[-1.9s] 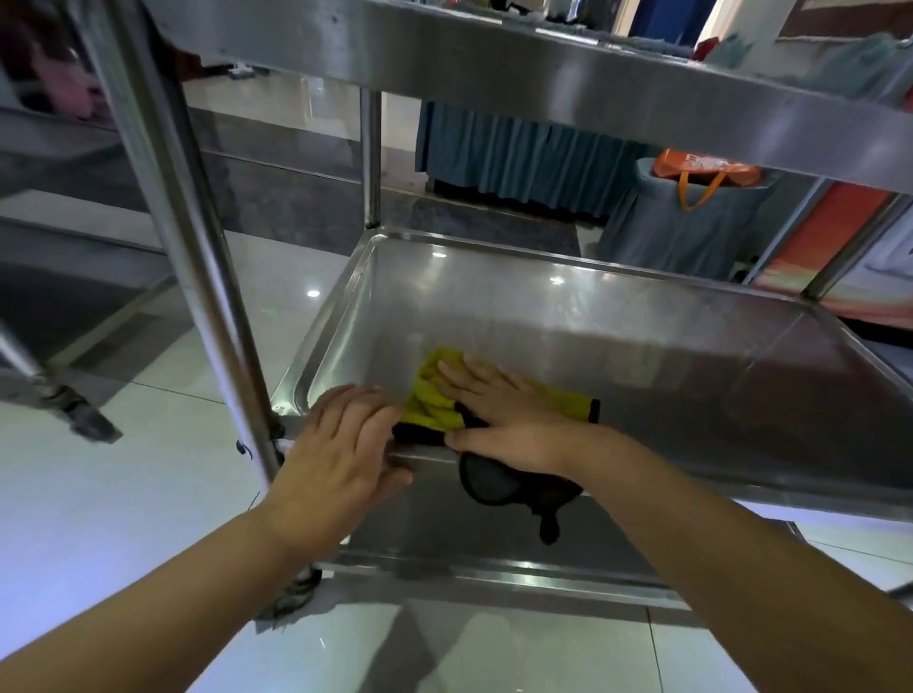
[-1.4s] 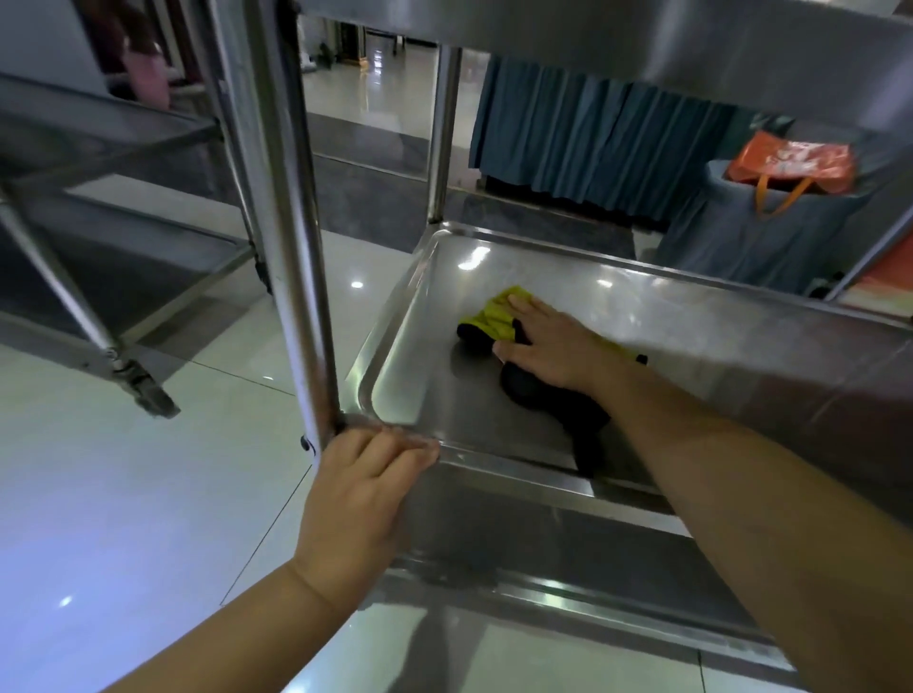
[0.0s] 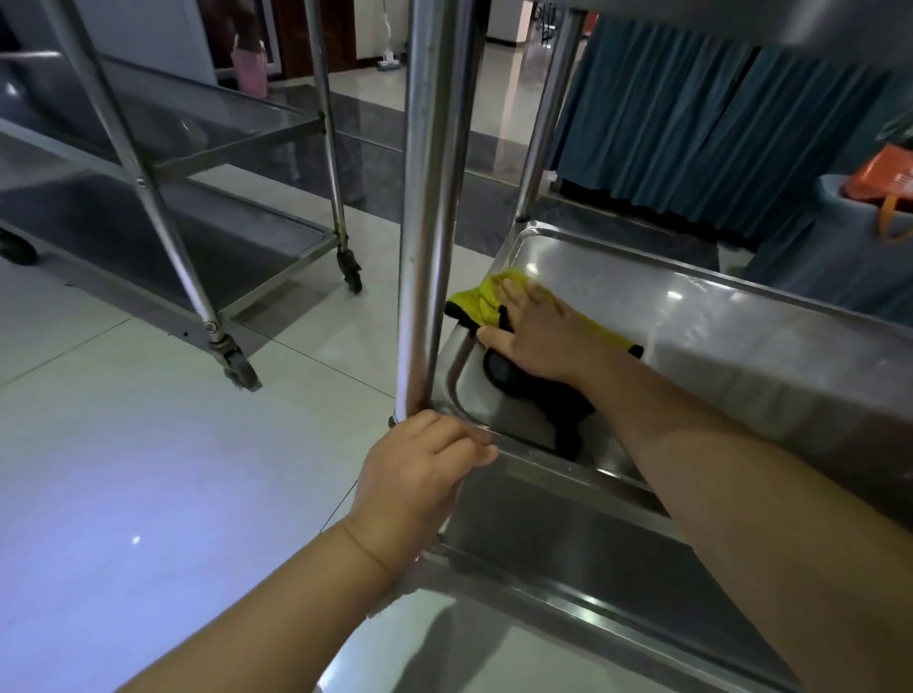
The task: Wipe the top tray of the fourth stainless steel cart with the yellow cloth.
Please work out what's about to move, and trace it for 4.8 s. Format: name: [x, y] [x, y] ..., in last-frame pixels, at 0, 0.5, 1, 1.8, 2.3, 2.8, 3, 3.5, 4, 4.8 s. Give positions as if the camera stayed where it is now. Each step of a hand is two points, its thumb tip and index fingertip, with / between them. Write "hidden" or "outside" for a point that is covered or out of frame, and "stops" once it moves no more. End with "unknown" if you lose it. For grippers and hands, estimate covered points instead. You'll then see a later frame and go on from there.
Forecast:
yellow cloth with black trim: [531, 350] [558, 465] [558, 449] [790, 518] [606, 403] [449, 320] [502, 343] [689, 413] outside [839, 470]
left hand: [475, 437]/[484, 445] [409, 441]/[432, 427] [456, 421]/[468, 386] [434, 395]/[419, 352] [371, 314]/[353, 302] [328, 299]/[336, 278] [331, 294]/[335, 272] [572, 399]/[596, 349] [573, 440]/[612, 385] [591, 450]/[630, 387]
right hand: [479, 328]/[497, 279] [503, 513]/[487, 393] [467, 477]/[457, 385] [723, 530]/[715, 454] [550, 439]/[551, 356] [418, 318]/[394, 263] [473, 364]/[453, 292] [623, 450]/[629, 366] [887, 514]/outside [749, 481]/[787, 419]

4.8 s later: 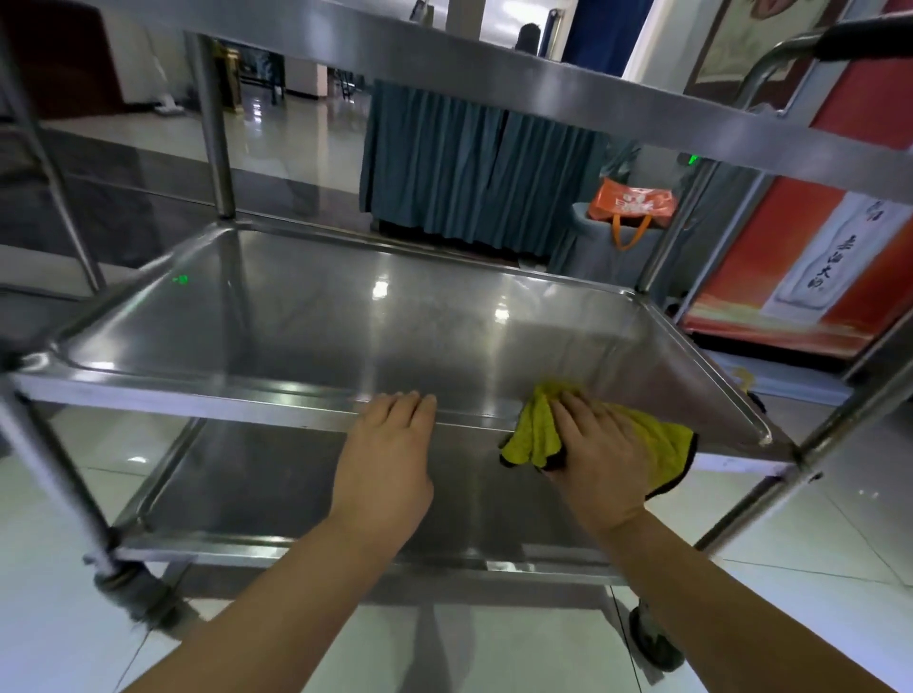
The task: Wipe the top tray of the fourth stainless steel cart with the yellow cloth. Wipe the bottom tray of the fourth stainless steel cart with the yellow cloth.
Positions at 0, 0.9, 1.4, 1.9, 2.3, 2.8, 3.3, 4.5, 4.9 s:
yellow cloth with black trim: [599, 439] [407, 419] [555, 642] [662, 680] [634, 569] [601, 522] [574, 449] [534, 438] [539, 508]
left hand: [394, 488]/[421, 411] [191, 472]/[217, 388] [382, 576]/[399, 516] [468, 540]/[476, 507] [434, 552]/[434, 517] [523, 553]/[513, 504] [508, 549]/[510, 523] [479, 552]/[462, 520] [485, 555]/[458, 525]
right hand: [544, 469]/[556, 406] [382, 441]/[356, 380] [569, 615]/[538, 609] [651, 640]/[663, 604] [641, 555]/[644, 528] [583, 523]/[582, 510] [555, 447]/[560, 429] [512, 443]/[511, 420] [525, 524]/[502, 486]

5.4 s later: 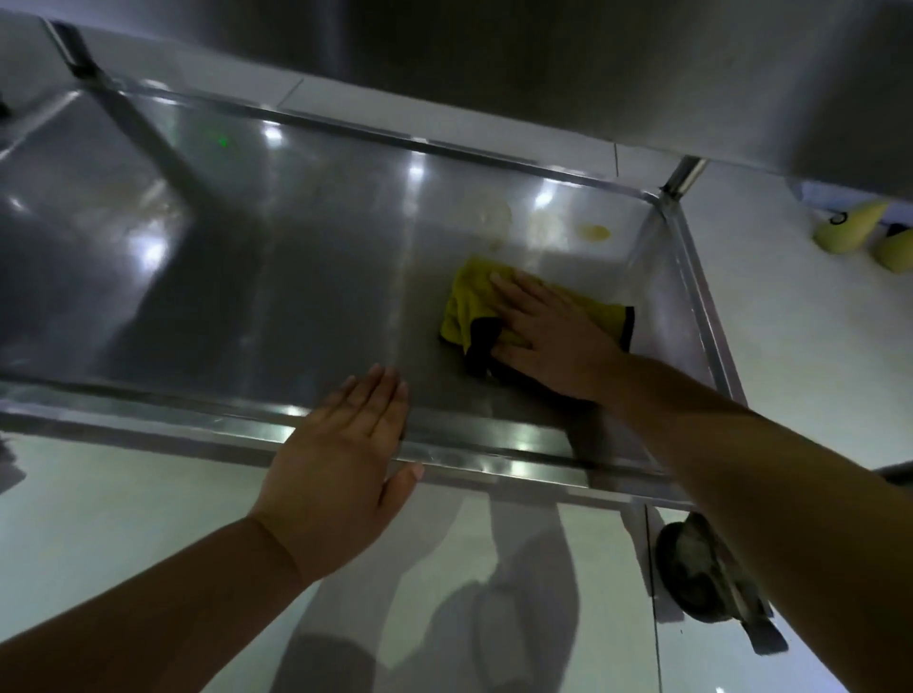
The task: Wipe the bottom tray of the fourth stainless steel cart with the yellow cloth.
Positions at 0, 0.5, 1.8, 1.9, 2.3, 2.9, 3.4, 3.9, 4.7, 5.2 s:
yellow cloth with black trim: [528, 321] [507, 274] [418, 260] [395, 299] [327, 353] [346, 207] [185, 351] [267, 229] [124, 307] [193, 188]
left hand: [416, 438]/[386, 397] [381, 441]/[383, 384] [115, 454]/[214, 380] [112, 452]/[211, 375] [65, 419]/[91, 358] [20, 367]/[77, 348] outside/[53, 363] outside outside outside
right hand: [491, 346]/[478, 291] [464, 292]/[463, 248] [364, 272]/[379, 243] [339, 316]/[352, 283] [279, 390]/[271, 323] [292, 221]/[321, 189] [141, 411]/[129, 335] [217, 242]/[231, 194] [57, 344]/[91, 282] [127, 191]/[163, 148]

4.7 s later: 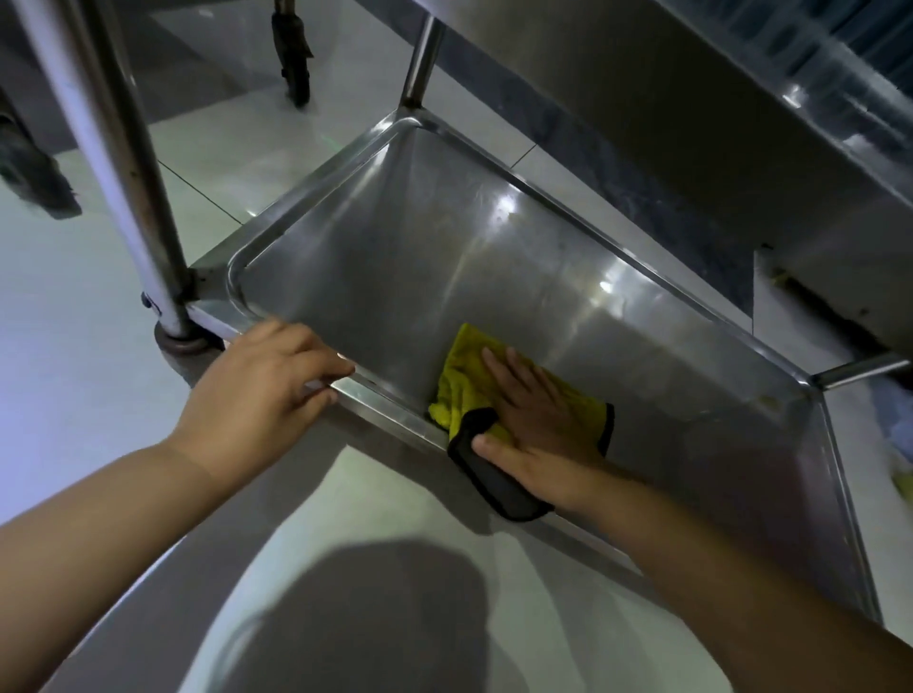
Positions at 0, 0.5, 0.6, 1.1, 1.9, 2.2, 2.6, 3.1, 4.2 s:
yellow cloth with black trim: [516, 419] [525, 293] [516, 302] [442, 379] [420, 304] [375, 343] [416, 227] [317, 299] [298, 289]
left hand: [338, 388]/[346, 372] [336, 383]/[343, 365] [336, 384]/[343, 366] [292, 361]/[300, 340] [290, 369]/[292, 337] [242, 338]/[258, 328] [243, 330]/[262, 319] [209, 319]/[225, 315] [207, 319]/[207, 332]
right hand: [473, 439]/[465, 367] [479, 277]/[504, 244] [469, 284]/[492, 253] [398, 394]/[394, 325] [359, 307]/[381, 260] [321, 358]/[327, 307] [368, 213]/[383, 179] [266, 314]/[266, 246] [233, 301]/[242, 246]

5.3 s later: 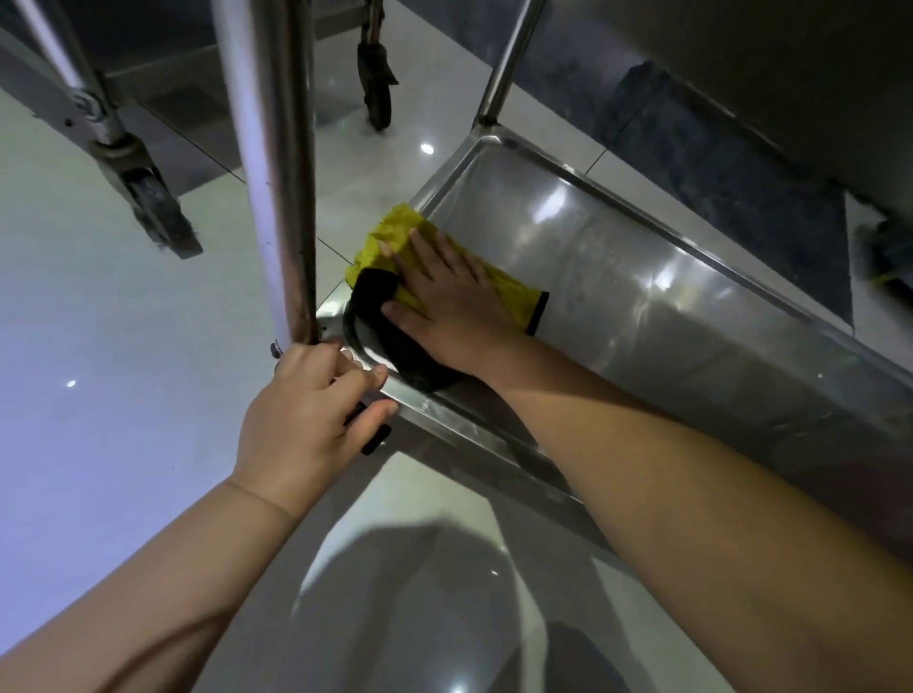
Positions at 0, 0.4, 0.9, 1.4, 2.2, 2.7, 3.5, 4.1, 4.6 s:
yellow cloth with black trim: [435, 296] [670, 392] [467, 262] [659, 361] [744, 424] outside [785, 522] outside [731, 558]
left hand: [390, 397]/[377, 375] [402, 402]/[373, 378] [417, 398]/[378, 379] [415, 397]/[364, 383] [663, 549]/[613, 451] [697, 559]/[622, 457] [688, 555]/[595, 436] [661, 578]/[648, 446] [639, 569]/[640, 429]
right hand: [386, 303]/[388, 246] [622, 378]/[635, 336] [419, 251]/[433, 209] [618, 339]/[634, 305] [709, 409]/[716, 364] outside [736, 506]/[742, 446] [907, 618]/outside [681, 565]/[667, 493]

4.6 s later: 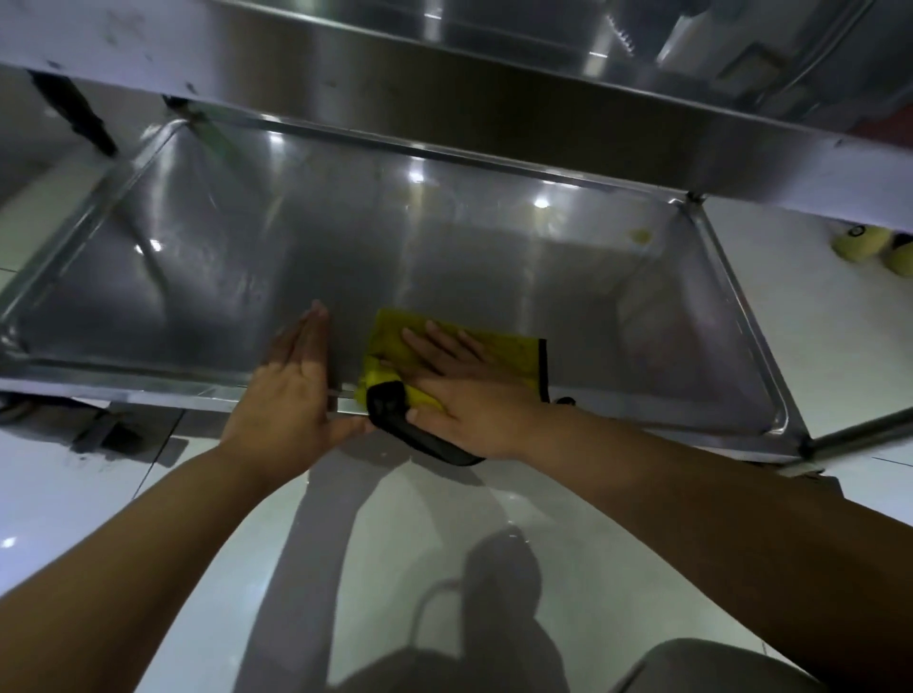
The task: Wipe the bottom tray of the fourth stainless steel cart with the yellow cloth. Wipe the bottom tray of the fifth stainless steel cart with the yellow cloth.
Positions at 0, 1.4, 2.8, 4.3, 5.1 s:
yellow cloth with black trim: [454, 383] [222, 380] [741, 443] hidden hidden
left hand: [373, 427]/[324, 312] outside [575, 453]/[627, 438] unknown
right hand: [409, 408]/[384, 355] [203, 419]/[148, 400] [728, 479]/[690, 452] unknown

